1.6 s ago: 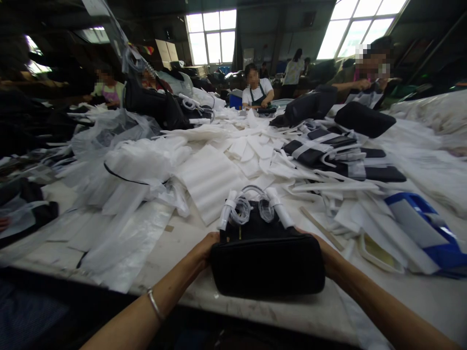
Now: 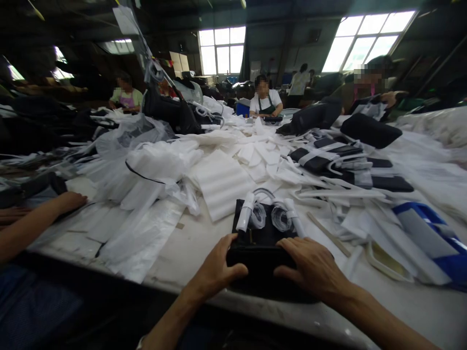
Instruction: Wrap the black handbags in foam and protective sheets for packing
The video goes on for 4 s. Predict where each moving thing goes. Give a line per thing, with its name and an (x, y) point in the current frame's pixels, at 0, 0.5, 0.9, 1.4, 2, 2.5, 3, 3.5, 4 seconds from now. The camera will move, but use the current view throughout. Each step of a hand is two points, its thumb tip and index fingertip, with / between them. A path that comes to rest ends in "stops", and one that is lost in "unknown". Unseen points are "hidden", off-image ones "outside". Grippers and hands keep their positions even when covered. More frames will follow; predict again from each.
black handbag with wrapped handles: (269, 256) (271, 260) (263, 250) (260, 236) (257, 237) (276, 257) (286, 262) (283, 259) (285, 258)
large white foam sheet: (221, 183) (221, 183) (221, 183) (219, 183) (217, 184) (371, 200) (344, 221) (336, 222) (335, 215)
left hand: (244, 255)/(240, 238) (244, 240)/(238, 228) (285, 256)/(276, 234) (285, 249)/(270, 236) (286, 250)/(270, 235) (287, 233)/(276, 231) (308, 253)/(306, 227) (308, 261)/(304, 234) (313, 269)/(311, 234)
right hand: (281, 267)/(281, 251) (272, 238)/(277, 240) (285, 237)/(278, 234) (240, 185)/(244, 177) (234, 168)/(237, 170) (399, 187)/(397, 189) (362, 215)/(358, 216) (349, 222)/(356, 208) (316, 234)/(304, 228)

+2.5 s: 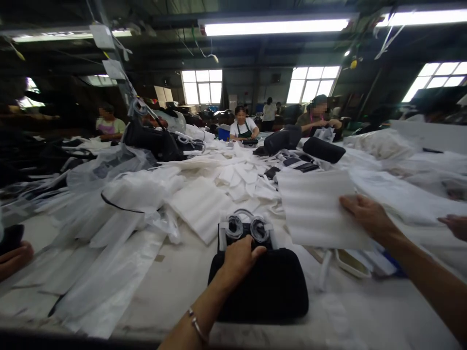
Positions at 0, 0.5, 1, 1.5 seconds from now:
large white foam sheet: (321, 208) (309, 229) (305, 232) (302, 225)
left hand: (264, 248)/(256, 249) (280, 264)/(278, 240) (281, 272)/(278, 247) (285, 279)/(282, 245)
right hand: (337, 196)/(338, 197) (322, 222)/(320, 223) (314, 230)/(319, 216) (289, 246)/(280, 242)

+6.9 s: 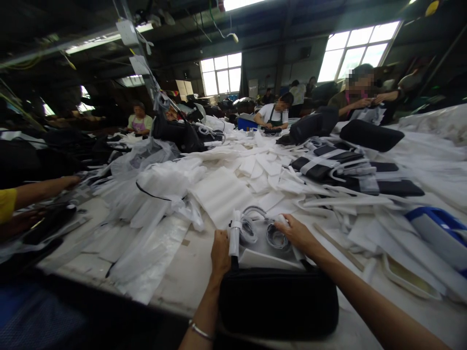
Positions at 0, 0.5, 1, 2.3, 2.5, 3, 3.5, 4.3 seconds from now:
black handbag with wrapped handles: (276, 290) (276, 277) (273, 277) (274, 278) (277, 276) (276, 279) (274, 275) (278, 278)
large white foam sheet: (266, 251) (269, 242) (257, 237) (272, 229) (266, 229) (267, 240) stops
left hand: (229, 237)/(233, 241) (241, 222)/(242, 222) (240, 219)/(237, 222) (237, 244)/(238, 252) (237, 241)/(233, 256) (246, 261)/(243, 255) (241, 253)/(241, 246) (243, 255)/(242, 248)
right hand: (276, 222)/(277, 218) (280, 218)/(280, 218) (264, 247)/(268, 256) (243, 248)/(247, 254) (255, 252)/(267, 262) (270, 272)/(282, 265) (319, 260)/(308, 251) (312, 256)/(310, 260)

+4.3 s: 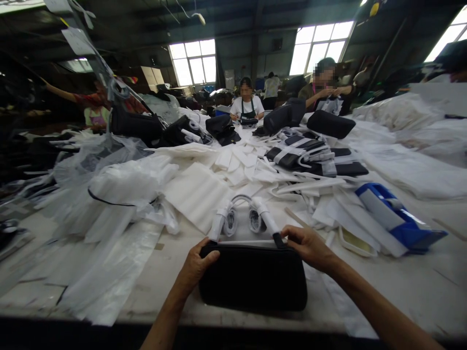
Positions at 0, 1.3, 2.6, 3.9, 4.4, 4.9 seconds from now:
black handbag with wrapped handles: (252, 267) (248, 272) (245, 273) (243, 252) (247, 256) (252, 260)
left hand: (218, 251)/(219, 244) (216, 251)/(213, 253) (214, 246)/(213, 249) unknown
right hand: (281, 241)/(281, 246) (273, 241)/(278, 252) (274, 240)/(268, 248) (274, 241)/(268, 239) (298, 197)/(295, 200) (313, 180)/(308, 177)

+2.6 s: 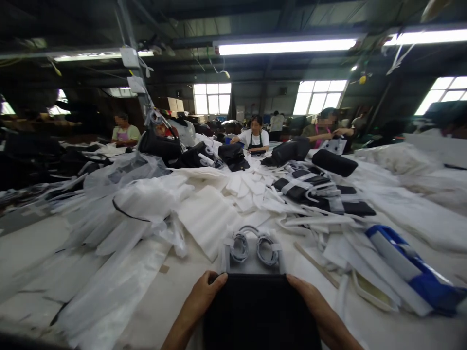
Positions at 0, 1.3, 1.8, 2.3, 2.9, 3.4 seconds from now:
black handbag with wrapped handles: (257, 309) (254, 285) (259, 289) (264, 295) (259, 305) (264, 303)
large white foam sheet: (252, 261) (253, 260) (253, 259) (254, 259) (256, 257) (254, 251)
narrow white foam strip: hidden hidden hidden (307, 208) (366, 249) (316, 255)
right hand: (288, 273)/(280, 283) (288, 275)/(279, 273) (309, 230)/(306, 233) (323, 214)/(318, 211) (381, 285)/(355, 264) (317, 251)/(319, 261)

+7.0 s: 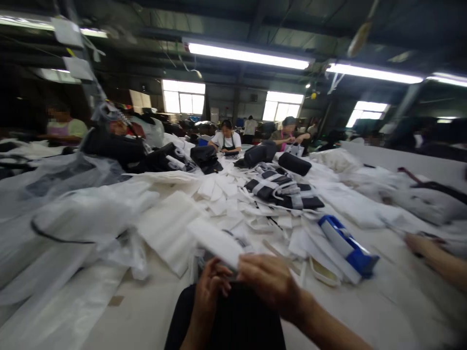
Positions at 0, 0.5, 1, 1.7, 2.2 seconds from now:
black handbag with wrapped handles: (228, 319) (236, 311) (218, 323) (220, 327) (220, 320)
narrow white foam strip: (217, 243) (195, 254) (156, 293) (171, 290) (180, 277)
left hand: (213, 277)/(223, 266) (211, 262)/(206, 258) (161, 296)/(158, 293) (181, 284)/(187, 277) (188, 276)/(195, 274)
right hand: (244, 278)/(236, 269) (221, 254)/(222, 260) (216, 276)/(219, 263) (218, 279)/(215, 282) (218, 281)/(214, 284)

